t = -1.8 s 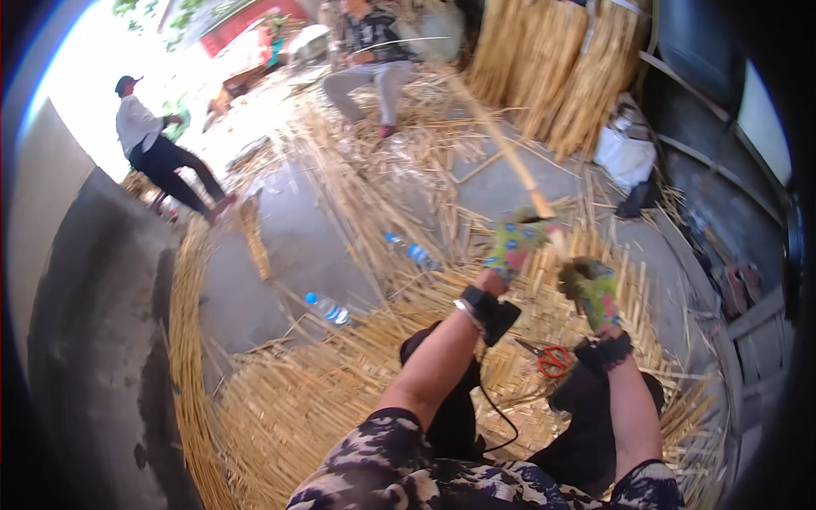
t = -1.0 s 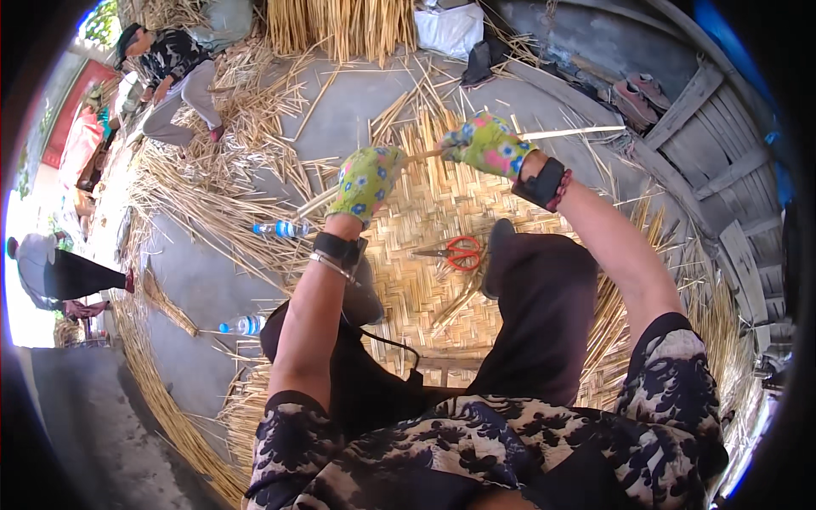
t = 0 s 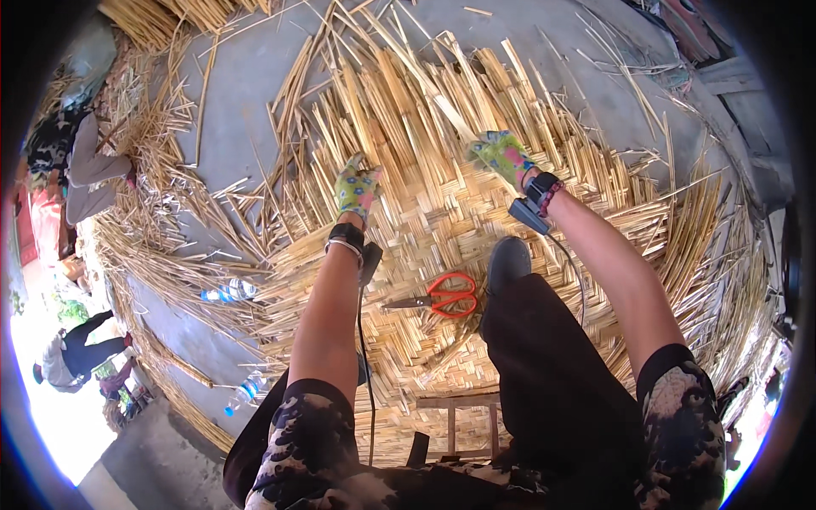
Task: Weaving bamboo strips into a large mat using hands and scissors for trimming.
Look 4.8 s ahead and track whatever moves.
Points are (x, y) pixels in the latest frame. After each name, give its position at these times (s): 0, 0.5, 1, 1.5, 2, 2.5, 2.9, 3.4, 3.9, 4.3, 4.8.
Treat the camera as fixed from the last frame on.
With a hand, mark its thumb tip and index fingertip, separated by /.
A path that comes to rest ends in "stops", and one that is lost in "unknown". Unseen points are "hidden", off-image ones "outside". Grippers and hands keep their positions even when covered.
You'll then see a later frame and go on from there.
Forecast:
long bamboo strip: (446, 112) (434, 110) (442, 110) (452, 94) (415, 120) (423, 125) (429, 127) (432, 130) (414, 155) (421, 177) (366, 204)
left hand: (377, 168)/(362, 154) (425, 147)/(412, 139) (427, 152)/(421, 146) (440, 146)/(436, 141) (381, 140)/(366, 127) (376, 166)/(365, 158) (398, 163)/(391, 154) (383, 162)/(384, 151) (377, 172)/(372, 161) (380, 189)/(371, 185) (345, 209)/(339, 197)
right hand: (474, 142)/(468, 137) (449, 137)/(444, 132) (469, 132)/(460, 129) (466, 131)/(459, 129) (448, 127)/(439, 127) (460, 130)/(446, 124) (464, 131)/(448, 127) (463, 132)/(451, 127) (459, 145)/(460, 142) (465, 159)/(468, 153) (381, 194)/(373, 191)

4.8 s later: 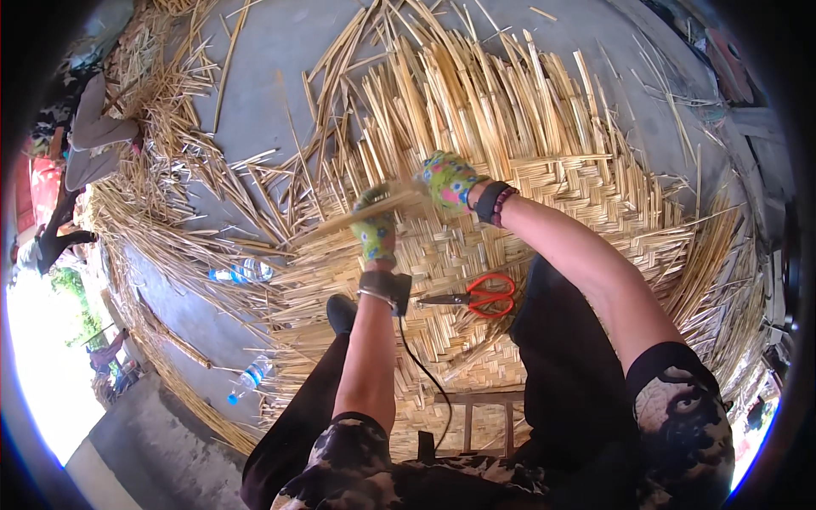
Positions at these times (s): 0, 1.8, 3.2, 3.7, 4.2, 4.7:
long bamboo strip: (413, 193) (417, 195) (530, 163) (527, 160) (533, 152) (564, 160)
left hand: (389, 195)/(383, 181) (394, 193)/(393, 188) (517, 145)/(510, 145) (519, 145)/(512, 147) (522, 148)/(515, 142) (537, 153)/(532, 132)
right hand: (431, 184)/(421, 180) (424, 200)/(425, 192) (551, 131)/(547, 112) (523, 138)/(534, 133) (554, 128)/(545, 123) (597, 153)/(592, 144)

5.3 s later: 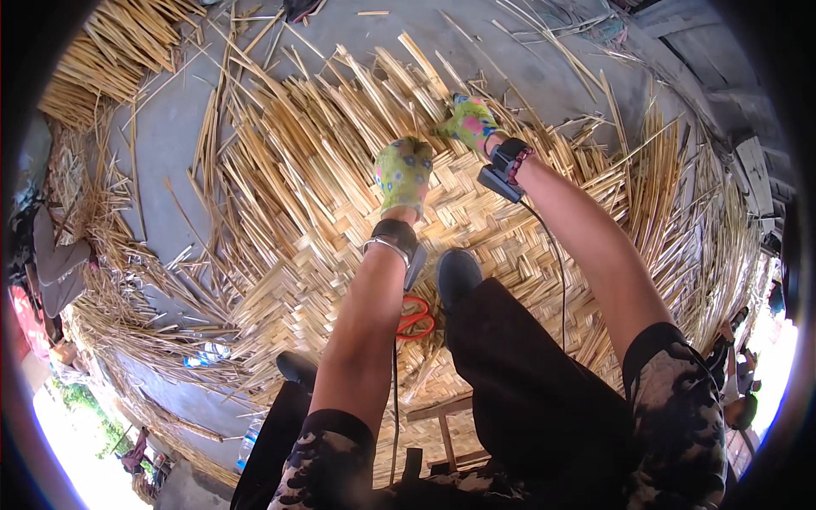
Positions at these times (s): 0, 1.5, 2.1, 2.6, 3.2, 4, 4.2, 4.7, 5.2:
long bamboo strip: hidden hidden (600, 329) (595, 312) hidden outside outside (131, 497) (143, 501)
left hand: (425, 148)/(419, 154) (372, 313)/(367, 303) (389, 373)/(390, 364) (391, 399)/(390, 385) outside outside (167, 494)/(165, 491) outside outside
right hand: (431, 128)/(448, 118) (483, 251)/(481, 229) (591, 343)/(589, 341) (577, 329)/(575, 324) (612, 490)/(606, 482) unknown

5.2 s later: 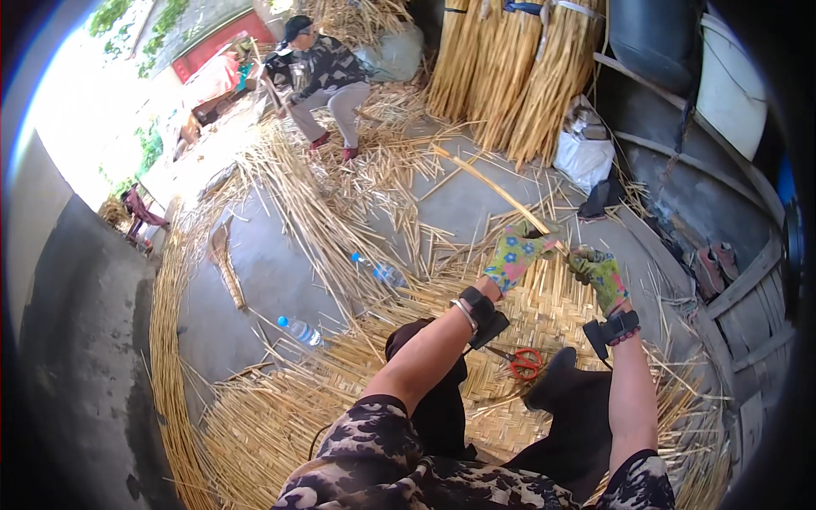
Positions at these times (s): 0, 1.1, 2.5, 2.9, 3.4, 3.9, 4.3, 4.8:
long bamboo strip: (513, 203) hidden (579, 236) (581, 264) (576, 275) (570, 268) (560, 270) (569, 266)
left hand: (551, 242)/(551, 236) (623, 353)/(625, 347) (508, 198)/(503, 191) (533, 279)/(532, 274) (526, 289)/(524, 282) (537, 280)/(536, 280) (540, 285)/(541, 285) (554, 274)/(552, 271)
right hand: (573, 258)/(569, 258) (563, 251)/(558, 251) (587, 245)/(588, 249) (590, 285)/(588, 283) (575, 296)/(572, 296) (567, 282)/(562, 283) (558, 284)/(557, 277) (566, 281)/(565, 277)

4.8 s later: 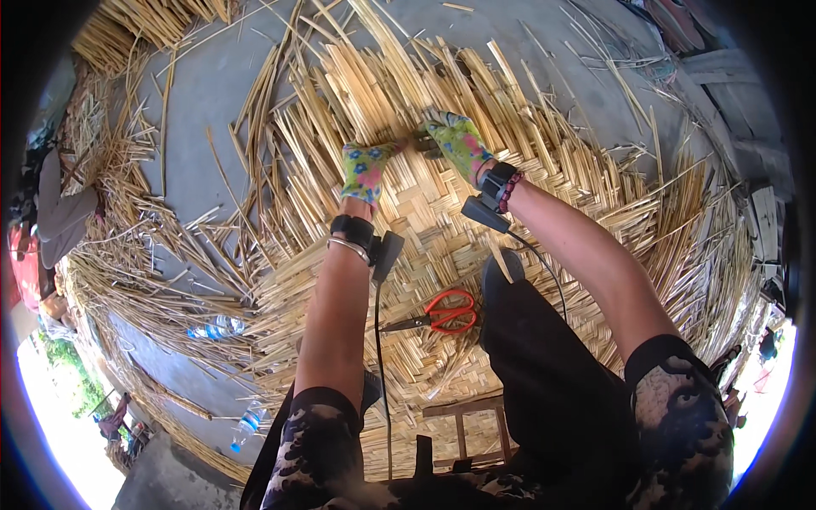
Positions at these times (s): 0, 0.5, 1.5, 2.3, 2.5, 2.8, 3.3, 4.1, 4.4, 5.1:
red-handled scissors: (441, 314) (441, 314) (441, 314) (441, 314) (441, 314) (441, 314) (441, 314) (422, 317) (440, 298) (553, 178)
long bamboo strip: (414, 96) (363, 159) (346, 198) (450, 160) (451, 159) (453, 159) (456, 156) (471, 151) (490, 136) (502, 137)
left hand: (394, 146)/(387, 135) (338, 168)/(327, 154) (332, 217)/(330, 206) (341, 203)/(332, 200) (341, 200)/(335, 191) (333, 205)/(331, 196) (340, 219)/(333, 211) (407, 225)/(400, 193) (451, 160)/(449, 138) (464, 154)/(451, 156)
right hand: (426, 129)/(421, 117) (420, 152)/(424, 146) (359, 203)/(360, 194) (358, 201)/(362, 186) (355, 196)/(357, 181) (360, 197)/(352, 192) (369, 214)/(349, 209) (424, 314)/(415, 311) (444, 304)/(426, 289) (553, 158)/(543, 164)

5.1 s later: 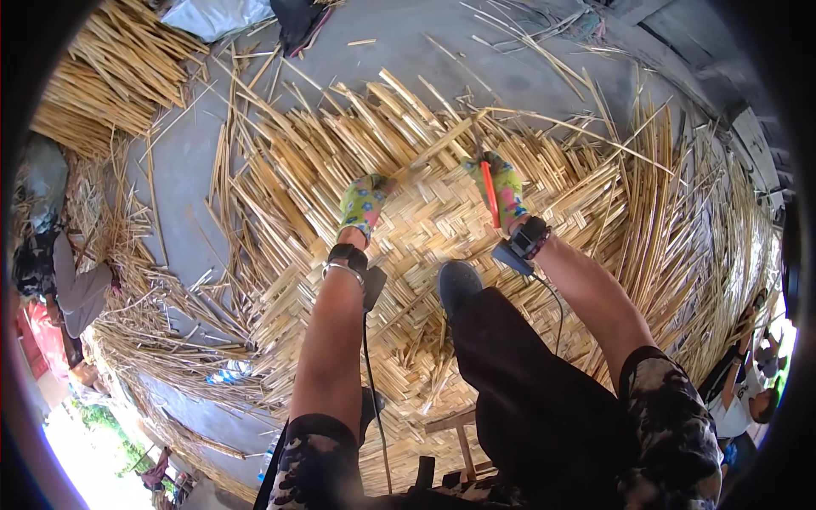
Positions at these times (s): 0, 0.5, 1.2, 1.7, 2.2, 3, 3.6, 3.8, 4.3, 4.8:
red-handled scissors: (487, 178) (497, 264) stops
long bamboo strip: (430, 153) (415, 157) (386, 173) (382, 168) (389, 126) (449, 149) hidden hidden hidden hidden
left hand: (394, 181)/(387, 186) (386, 192)/(379, 188) (373, 188)/(368, 187) (369, 182)/(365, 186) (376, 182)/(372, 178) (433, 166)/(424, 160) (402, 151)/(397, 154) (399, 150)/(394, 155) (393, 150)/(390, 154) (407, 166)/(407, 154)
right hand: (483, 158)/(475, 168) (474, 236)/(471, 221) (392, 158)/(386, 138) (378, 165)/(387, 151) (385, 165)/(381, 157) (463, 145)/(456, 137) (415, 147)/(414, 145) (415, 141)/(419, 144) (410, 149)/(414, 148) (407, 167)/(414, 148)

